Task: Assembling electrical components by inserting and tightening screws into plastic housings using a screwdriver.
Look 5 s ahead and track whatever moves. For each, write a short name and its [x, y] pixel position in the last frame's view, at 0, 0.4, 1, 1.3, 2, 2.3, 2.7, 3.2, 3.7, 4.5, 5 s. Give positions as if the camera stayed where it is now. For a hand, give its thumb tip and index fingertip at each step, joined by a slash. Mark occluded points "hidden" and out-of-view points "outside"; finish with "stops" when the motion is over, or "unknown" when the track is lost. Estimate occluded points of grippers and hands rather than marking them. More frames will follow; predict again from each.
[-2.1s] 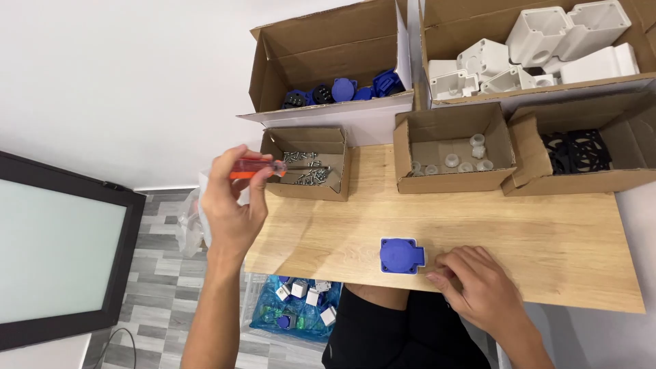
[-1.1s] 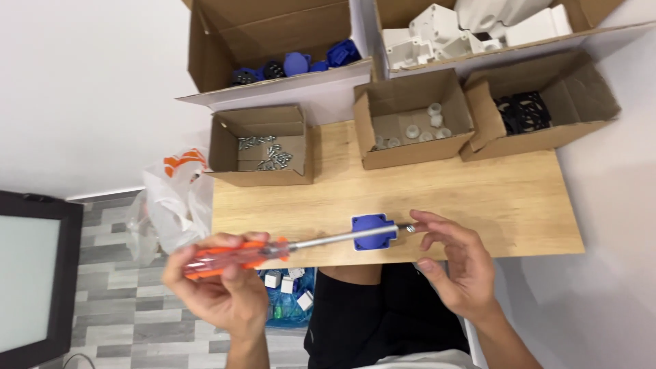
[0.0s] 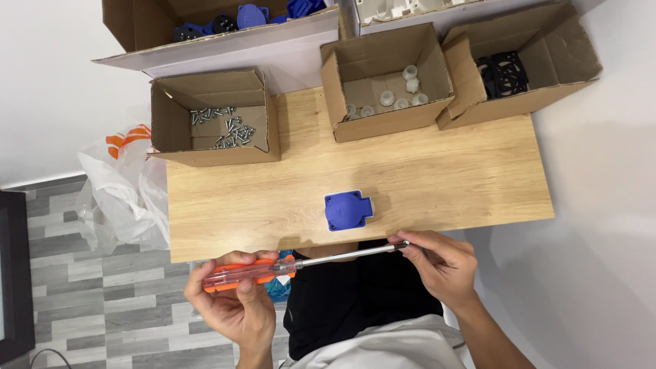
orange-handled screwdriver: [287, 265] [286, 265] [289, 268] [282, 275] [194, 284] [240, 241] [319, 221] [381, 209] [389, 196] [331, 135] [395, 158]
blue-lidded socket in white housing: [346, 210] [346, 210] [346, 210] [346, 210] [345, 181] [345, 177] [358, 184] [346, 170] [335, 157] [369, 187] hidden
small silver screw: [406, 243] [403, 246] [397, 251] [391, 259] [325, 227] [321, 225] [345, 208] hidden hidden hidden hidden
left hand: [242, 278]/[213, 267] [242, 276]/[211, 262] [247, 281]/[211, 257] [256, 294]/[185, 269] [166, 310]/outside [275, 262]/[73, 255] [367, 233]/[308, 180] [406, 227]/[384, 173] [455, 194]/[403, 157] [417, 192]/[399, 93] [355, 223]/[377, 147]
right hand: [404, 247]/[401, 235] [402, 247]/[401, 237] [401, 248]/[401, 244] [395, 255]/[398, 252] [343, 211]/[341, 172] [348, 201]/[343, 168] [350, 205]/[349, 176] [361, 210]/[364, 193] [362, 202]/[373, 196] [366, 202]/[368, 184] [378, 200]/[394, 201]

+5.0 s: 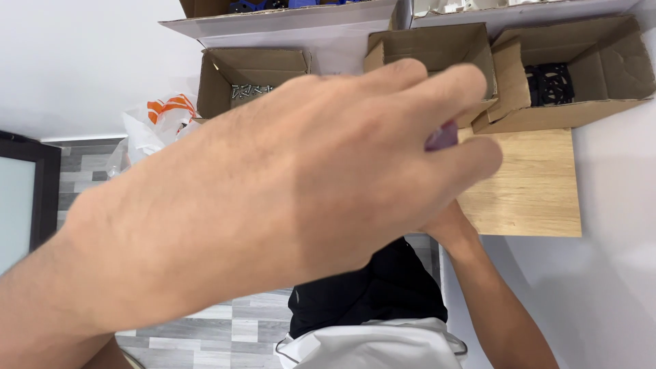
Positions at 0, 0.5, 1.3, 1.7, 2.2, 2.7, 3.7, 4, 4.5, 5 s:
orange-handled screwdriver: [441, 136] [427, 110] [427, 106] [427, 104] [423, 130] [428, 140] [419, 145] [433, 170] [417, 112] [429, 143]
left hand: [389, 197]/[427, 122] [460, 179]/[447, 108] [477, 216]/[487, 77] [466, 163]/[392, 134] [439, 229]/[460, 150] [345, 182]/[428, 152] [467, 219]/[420, 155] [452, 212]/[433, 145] [473, 182]/[414, 120] [442, 183]/[441, 123]
right hand: [400, 194]/[416, 197] [398, 196]/[407, 184] [384, 186]/[380, 160] [388, 193]/[408, 201] [390, 188]/[405, 188] [394, 185]/[405, 181] [393, 183]/[401, 170] [392, 183]/[399, 168] [394, 187]/[399, 169] [397, 192]/[400, 170]

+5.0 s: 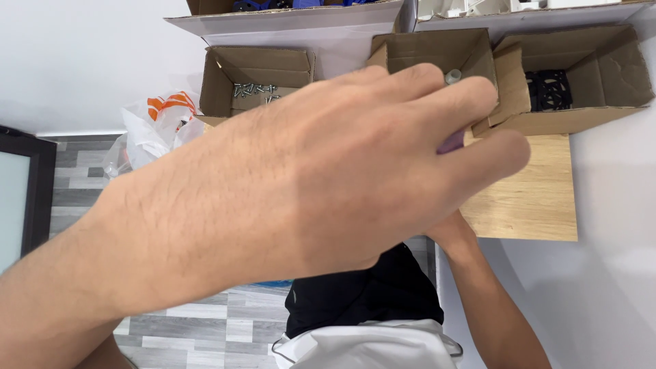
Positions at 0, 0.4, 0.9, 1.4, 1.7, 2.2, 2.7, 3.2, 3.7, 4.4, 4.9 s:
orange-handled screwdriver: [451, 142] [403, 137] [458, 161] [460, 169] [457, 167] [447, 175] [438, 218] [419, 182] [115, 106] [184, 48] [198, 53]
blue-lidded socket in white housing: hidden hidden [375, 169] [382, 184] [379, 181] [373, 182] [373, 174] [372, 166] [379, 177] stops
small silver screw: hidden hidden hidden [409, 179] [417, 177] hidden hidden hidden [391, 191] stops
left hand: [462, 183]/[465, 122] [448, 188]/[469, 154] [466, 178]/[503, 133] [470, 155]/[528, 163] [464, 143]/[508, 179] [453, 199]/[495, 156] [389, 198]/[480, 198] [434, 205]/[464, 181] [145, 91]/[58, 70] [211, 56]/[128, 19] [221, 61]/[153, 27]
right hand: [400, 194]/[403, 172] [396, 203]/[399, 170] [389, 193]/[378, 160] [390, 201]/[387, 198] [404, 205]/[382, 175] [395, 207]/[388, 181] [393, 205]/[399, 207] [402, 188]/[379, 161] [384, 199]/[381, 165] [383, 197]/[375, 165] [384, 194]/[375, 162]

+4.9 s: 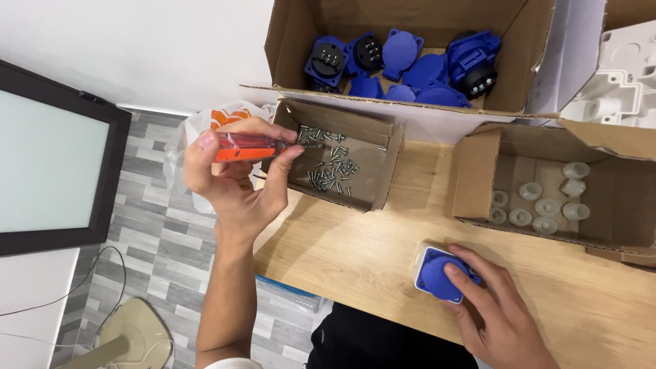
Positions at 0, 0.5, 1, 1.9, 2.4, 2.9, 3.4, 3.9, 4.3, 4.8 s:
orange-handled screwdriver: [269, 147] [257, 163] [213, 230] [314, 329] [309, 314] [311, 310] [313, 309] [244, 301] [241, 331] outside
small silver screw: hidden hidden [351, 181] outside [449, 351] [444, 346] [444, 346] [394, 298] [397, 328] outside
left hand: [293, 140]/[221, 140] [301, 149]/[186, 177] [255, 203]/[51, 298] [324, 329]/[218, 312] [316, 315]/[221, 295] [319, 308]/[223, 288] [323, 308]/[230, 287] [245, 300]/[128, 310] [263, 300]/outside outside
right hand: [450, 297]/[449, 265] [449, 297]/[451, 264] [441, 300]/[445, 266] [448, 361]/[463, 338] [447, 346]/[450, 338] [443, 341]/[446, 338] [442, 341]/[446, 344] [431, 307]/[468, 276] [428, 292]/[453, 257] [428, 293]/[455, 259]

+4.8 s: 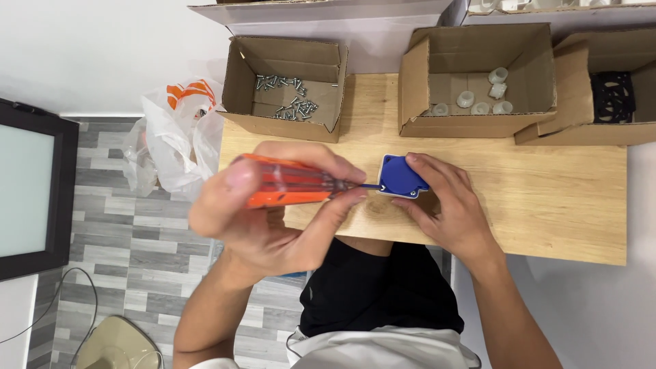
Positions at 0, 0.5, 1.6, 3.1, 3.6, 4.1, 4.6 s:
orange-handled screwdriver: [320, 186] [339, 163] hidden [472, 150] [461, 153] [452, 155] [422, 97]
blue-lidded socket in white housing: [402, 176] [407, 178] hidden hidden [410, 188] hidden hidden
left hand: [357, 184]/[251, 180] [397, 186]/[372, 166] [429, 152]/[464, 181] [464, 201]/[467, 137] [475, 159]/[389, 122] [377, 205]/[418, 193] [484, 184]/[420, 117]
right hand: [395, 202]/[412, 160] [401, 198]/[412, 159] [403, 183]/[395, 171] [419, 206]/[432, 204] [399, 205]/[413, 168] [411, 204]/[422, 180] [401, 201]/[415, 183]

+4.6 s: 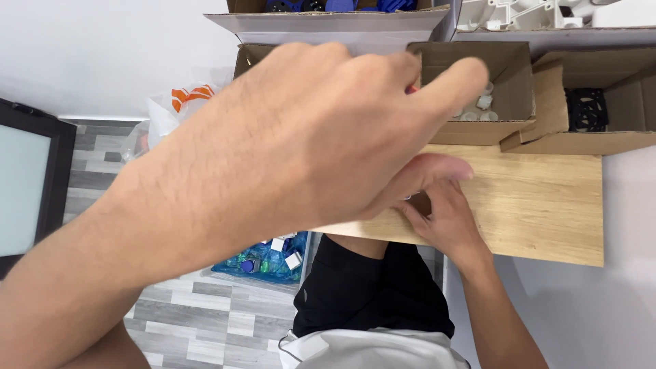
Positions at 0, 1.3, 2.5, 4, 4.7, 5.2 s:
orange-handled screwdriver: [412, 89] hidden hidden [434, 127] [434, 137] [415, 157]
left hand: [466, 167]/[411, 105] [349, 141]/[384, 145] [372, 125]/[399, 130] [358, 223]/[425, 189] [374, 188]/[407, 190] [416, 170]/[458, 125]
right hand: [394, 200]/[408, 184] [402, 203]/[410, 188] [390, 201]/[401, 169] [392, 198]/[406, 173] [403, 198]/[413, 180] [392, 201]/[407, 167]

